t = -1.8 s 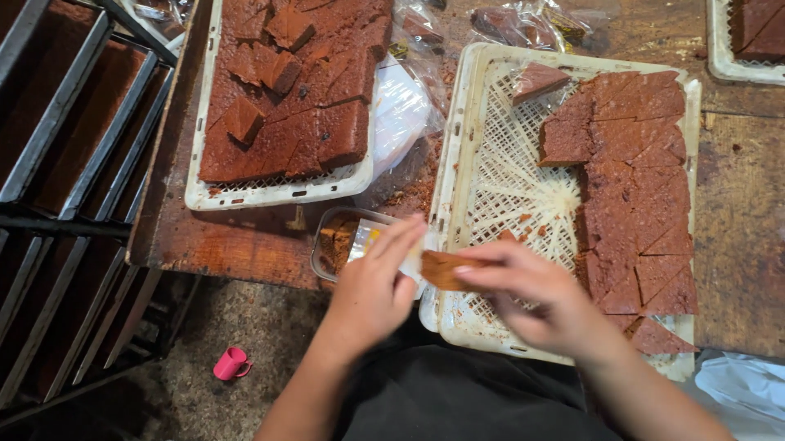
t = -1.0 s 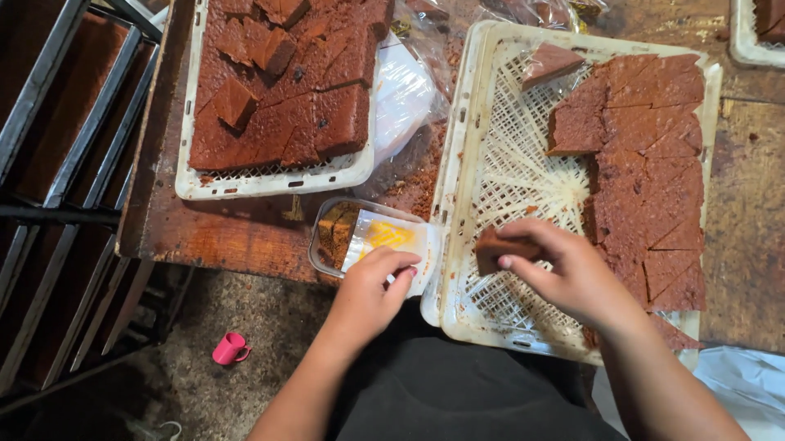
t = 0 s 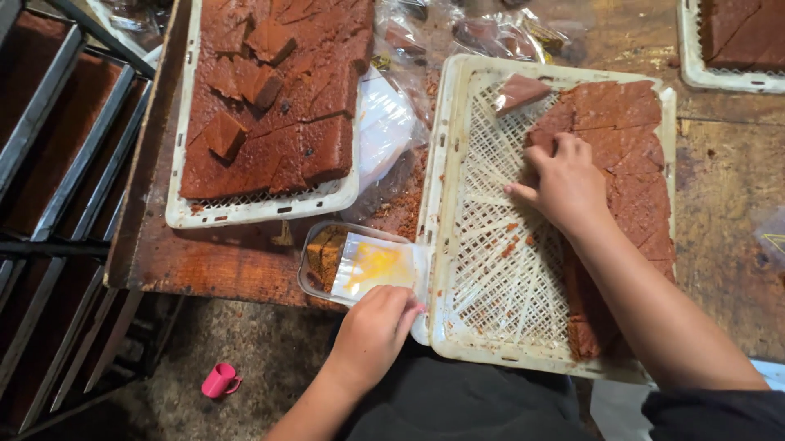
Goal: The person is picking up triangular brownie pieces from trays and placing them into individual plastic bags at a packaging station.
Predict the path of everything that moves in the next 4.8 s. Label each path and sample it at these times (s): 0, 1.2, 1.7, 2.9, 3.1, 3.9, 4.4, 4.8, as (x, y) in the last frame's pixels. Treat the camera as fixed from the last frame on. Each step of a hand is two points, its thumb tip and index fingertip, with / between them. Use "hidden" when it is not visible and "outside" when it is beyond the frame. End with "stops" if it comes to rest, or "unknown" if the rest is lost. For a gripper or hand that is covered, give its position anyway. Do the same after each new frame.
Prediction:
triangular brownie piece: (542, 145) (513, 219) (425, 277) (359, 260) (353, 266) (426, 243) hidden hidden
clear plastic bag with yellow logo: (380, 267) (380, 263) (382, 256) (326, 258) (321, 254) (430, 247) hidden hidden
left hand: (415, 305)/(407, 308) (406, 293)/(395, 294) (406, 285)/(432, 244) (319, 270)/(309, 233) (314, 269)/(306, 228) (445, 315)/(471, 285) (407, 293)/(403, 288) (390, 296)/(396, 295)
right hand: (511, 182)/(530, 164) (491, 239)/(517, 209) (460, 301)/(437, 283) (370, 273)/(371, 246) (372, 282)/(367, 256) (456, 265)/(433, 215) (519, 94)/(510, 72) (592, 75)/(612, 75)

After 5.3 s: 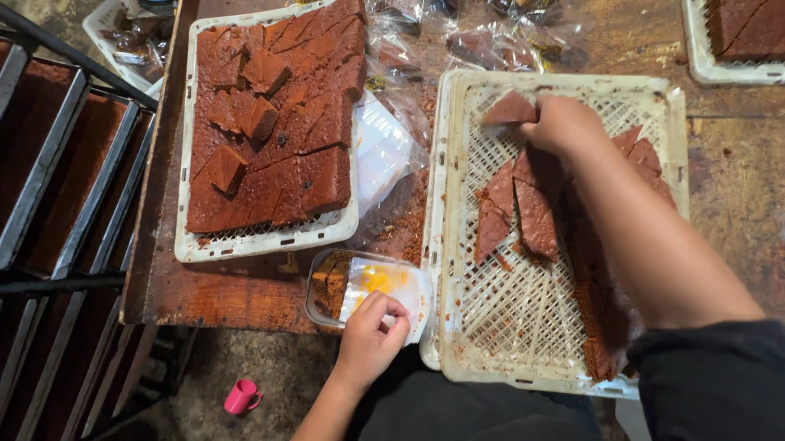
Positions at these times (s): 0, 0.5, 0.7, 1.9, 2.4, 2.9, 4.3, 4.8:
triangular brownie piece: (491, 228) (498, 296) (493, 297) (499, 301) (478, 281) hidden hidden hidden
triangular brownie piece: (500, 187) (479, 240) (475, 274) (475, 274) (475, 274) (474, 265) hidden hidden
triangular brownie piece: (538, 233) (538, 233) (538, 233) (538, 233) (538, 233) (538, 233) (461, 328) (449, 299)
clear plastic bag with yellow logo: (386, 288) (386, 285) (385, 286) (431, 293) (482, 305) hidden hidden hidden
left hand: (397, 320)/(401, 322) (395, 312)/(400, 311) (396, 313)/(398, 311) (453, 338)/(470, 296) (493, 387)/(518, 371) (397, 321)/(406, 317) (416, 329)/(428, 296) (378, 315)/(372, 283)
right hand: (516, 130)/(527, 119) (458, 257)/(472, 244) (480, 339)/(493, 279) (508, 328)/(509, 294) (512, 321)/(497, 288) (493, 294)/(474, 262) (471, 336)/(483, 313) (460, 304)/(473, 287)

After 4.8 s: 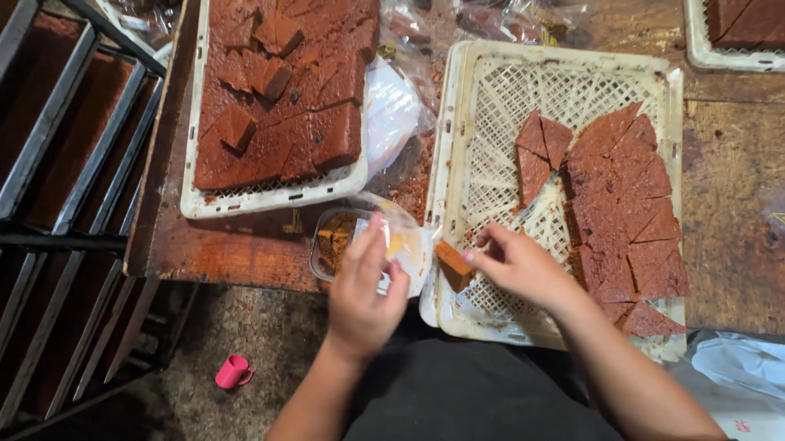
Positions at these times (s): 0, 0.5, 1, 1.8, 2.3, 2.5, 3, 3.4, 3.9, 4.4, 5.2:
triangular brownie piece: (530, 175) (530, 175) (522, 203) (505, 266) (467, 249) (536, 214) hidden hidden hidden hidden hidden
triangular brownie piece: (531, 135) (531, 135) (531, 135) (531, 135) (531, 135) (531, 135) (521, 163) (520, 210) (469, 262) hidden hidden
triangular brownie piece: (556, 140) (556, 140) (556, 140) (556, 140) (556, 140) (556, 140) (556, 140) (556, 140) (556, 140) (519, 215) (453, 273)
clear plastic bag with yellow logo: hidden hidden (387, 251) (398, 248) (468, 252) (539, 231) hidden hidden hidden hidden hidden
clear plastic bag with yellow logo: hidden hidden hidden hidden (384, 259) (386, 255) (386, 257) (391, 253) (472, 271) hidden hidden
clear plastic bag with yellow logo: hidden hidden hidden hidden hidden hidden hidden hidden (391, 258) (393, 255) (411, 238)
left hand: (389, 262)/(388, 226) (410, 281)/(425, 237) (420, 287)/(420, 279) (422, 287)/(449, 250) (486, 334)/(523, 310) (417, 298)/(429, 277) (403, 297)/(407, 293) (409, 294)/(422, 290) (459, 324)/(489, 303) (414, 287)/(411, 285) (430, 290)/(453, 241)
right hand: (463, 267)/(477, 254) (458, 278)/(442, 262) (544, 205)/(510, 147) (481, 283)/(479, 246) (490, 271)/(485, 216) (568, 218)/(535, 199) (506, 181)/(507, 155) (519, 231)/(519, 200) (484, 274)/(469, 246) (502, 226)/(528, 172) (482, 302)/(464, 283)

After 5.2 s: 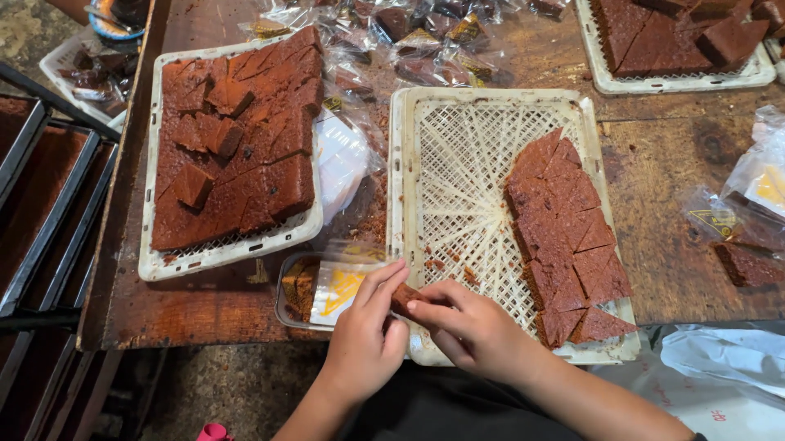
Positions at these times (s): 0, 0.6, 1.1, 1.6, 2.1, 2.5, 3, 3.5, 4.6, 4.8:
triangular brownie piece: (407, 300) (472, 301) hidden hidden hidden hidden hidden hidden hidden hidden
triangular brownie piece: hidden hidden hidden hidden (464, 268) (445, 289) (442, 235) hidden hidden hidden
triangular brownie piece: hidden hidden hidden (510, 218) (510, 218) (510, 218) (510, 218) (491, 212) hidden hidden
triangular brownie piece: hidden hidden hidden (455, 197) (463, 201) (463, 201) (463, 201) (463, 201) (443, 212) (388, 292)
clear plastic bag with yellow logo: (362, 272) (467, 305) hidden hidden hidden hidden hidden hidden hidden hidden
clear plastic bag with yellow logo: hidden (351, 292) (352, 291) (353, 294) (352, 292) (353, 285) (445, 249) hidden hidden hidden
clear plastic bag with yellow logo: hidden hidden hidden hidden hidden hidden hidden hidden (352, 287) (353, 270)
left hand: (389, 319)/(404, 270) (419, 339)/(438, 323) (369, 319)/(372, 323) (358, 313)/(361, 310) (353, 314)/(359, 310) (360, 318)/(381, 282) (396, 318)/(402, 303) (370, 317)/(378, 305) (362, 314)/(373, 298) (381, 309)/(392, 263)
right hand: (437, 324)/(416, 308) (504, 297)/(465, 275) (524, 135)/(542, 129) (424, 255)/(441, 215) (468, 263)/(446, 242) (461, 295)/(441, 271) (491, 276)/(449, 250) (502, 239)/(485, 204) (456, 228)/(447, 208) (413, 311)/(397, 290)

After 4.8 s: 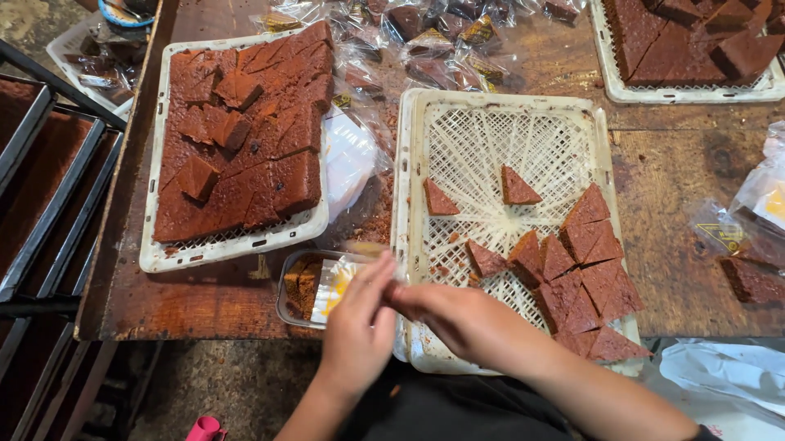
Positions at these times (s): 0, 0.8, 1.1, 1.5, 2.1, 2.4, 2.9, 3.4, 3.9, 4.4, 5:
triangular brownie piece: (439, 200) (443, 191) (401, 300) (419, 306) hidden hidden hidden hidden hidden hidden hidden
triangular brownie piece: (485, 258) (485, 258) (485, 258) (485, 258) (485, 258) (489, 239) (427, 283) hidden hidden hidden hidden
triangular brownie piece: (518, 187) (518, 187) (518, 187) (518, 187) (518, 187) (518, 187) (518, 187) (514, 170) (401, 277) hidden hidden
triangular brownie piece: (525, 256) (525, 256) (525, 256) (525, 256) (525, 256) (525, 256) (525, 256) (525, 256) (525, 256) (519, 258) (416, 283)
clear plastic bag with yellow logo: hidden (359, 289) (365, 278) (392, 261) hidden hidden hidden hidden hidden hidden hidden
clear plastic bag with yellow logo: hidden hidden hidden hidden (353, 287) (354, 288) (412, 282) hidden hidden hidden hidden
clear plastic bag with yellow logo: hidden hidden hidden hidden hidden hidden (342, 294) (350, 283) (403, 280) hidden hidden
clear plastic bag with yellow logo: hidden hidden hidden hidden hidden hidden hidden hidden (340, 294) (354, 292) (417, 290)
left hand: (386, 310)/(400, 264) (369, 321)/(376, 314) (374, 309)/(391, 267) (395, 315)/(418, 268) (387, 314)/(373, 299) (366, 309)/(374, 302) (416, 337)/(443, 302) (374, 312)/(379, 310) (421, 329)/(440, 290) (384, 318)/(379, 317) (431, 340)/(452, 302)
right hand: (420, 314)/(405, 292) (445, 209)/(432, 195) (431, 323)/(395, 302) (444, 328)/(432, 320) (508, 269)/(503, 223) (489, 262)/(485, 232) (441, 305)/(434, 291) (525, 201)/(512, 165) (434, 303)/(433, 284) (516, 272)/(512, 232) (442, 309)/(442, 290)

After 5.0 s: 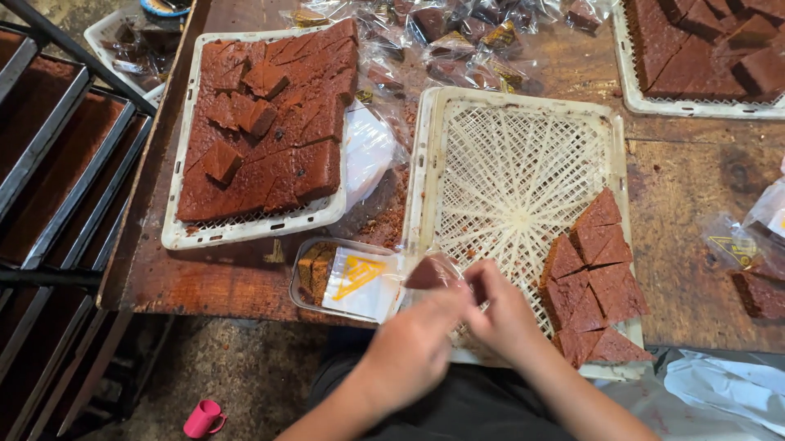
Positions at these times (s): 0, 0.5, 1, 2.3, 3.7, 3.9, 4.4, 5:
triangular brownie piece: hidden hidden (490, 300) (490, 300) (490, 300) (490, 300) (469, 291) (425, 294)
triangular brownie piece: (617, 349) (617, 349) (603, 346) (463, 285) (463, 296) (516, 105) hidden hidden
clear plastic bag with yellow logo: (362, 282) (367, 277) (371, 277) (375, 280) (459, 313) (523, 105) hidden hidden
clear plastic bag with yellow logo: hidden hidden hidden hidden (362, 280) (364, 277) (365, 271) (413, 278)
left hand: (441, 329)/(464, 293) (378, 295)/(390, 281) (388, 301)/(384, 296) (372, 276)/(367, 273) (434, 335)/(461, 318) (388, 306)/(393, 292) (388, 290)/(385, 280) (420, 310)/(440, 273)
right hand: (453, 301)/(454, 283) (629, 241)/(644, 242) (616, 340)/(613, 301) (474, 322)/(481, 289) (488, 317)/(461, 280) (535, 273)/(525, 232) (506, 284)/(484, 276) (448, 314)/(440, 288)

